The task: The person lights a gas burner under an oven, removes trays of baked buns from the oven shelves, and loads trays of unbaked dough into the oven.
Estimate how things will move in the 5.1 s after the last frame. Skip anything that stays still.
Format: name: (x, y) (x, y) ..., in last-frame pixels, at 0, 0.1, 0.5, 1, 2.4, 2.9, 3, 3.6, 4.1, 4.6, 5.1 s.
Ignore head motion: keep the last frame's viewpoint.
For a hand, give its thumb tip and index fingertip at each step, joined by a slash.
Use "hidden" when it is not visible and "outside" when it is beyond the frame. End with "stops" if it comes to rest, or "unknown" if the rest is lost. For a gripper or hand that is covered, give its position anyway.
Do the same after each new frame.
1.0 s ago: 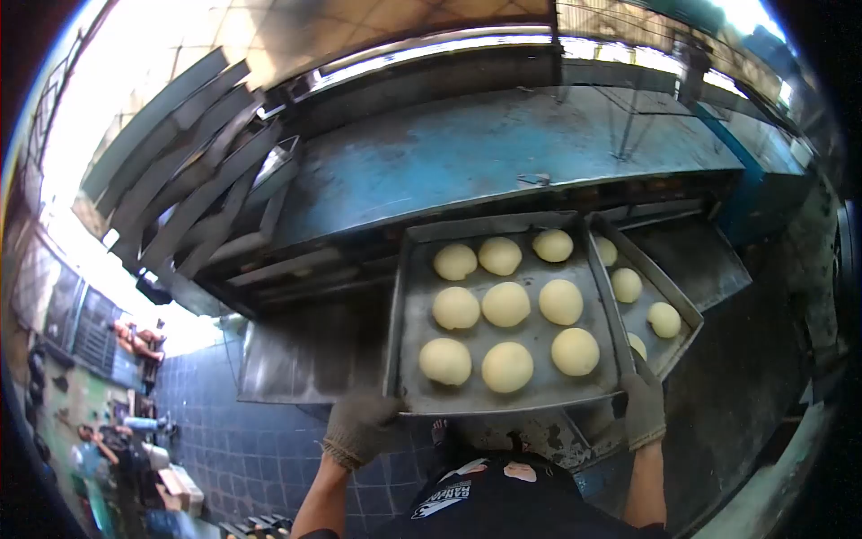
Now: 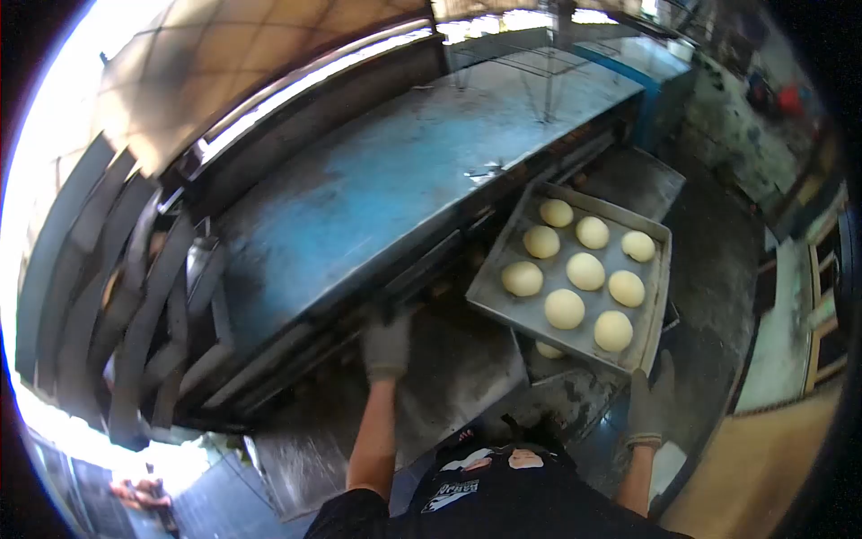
metal tray of nine dough balls: (579, 276) (584, 274) (590, 273) (588, 274) (514, 188) (541, 163) (542, 158) (542, 158) hidden hidden hidden
metal tray of nine dough balls: (550, 356) (550, 356) (550, 356) (550, 356) (583, 269) (563, 293) (562, 293) (635, 237) (636, 166) (595, 136) (603, 128)
left hand: (397, 306)/(374, 301) (451, 300)/(429, 301) (482, 290)/(477, 298) (492, 288)/(485, 304) (534, 245)/(498, 251) (660, 313)/(639, 335) (667, 306)/(653, 315) (709, 276)/(694, 276) (673, 210)/(662, 211) (645, 166)/(630, 169) (680, 323)/(669, 333)
right hand: (642, 367)/(664, 350) (641, 377)/(659, 361) (640, 361)/(652, 351) (631, 370)/(638, 358) (585, 160)/(581, 157) (589, 147)/(576, 141) (626, 153)/(610, 146) (693, 193)/(682, 196) (697, 165)/(691, 166) (646, 120)/(640, 124) (639, 121)/(628, 121)

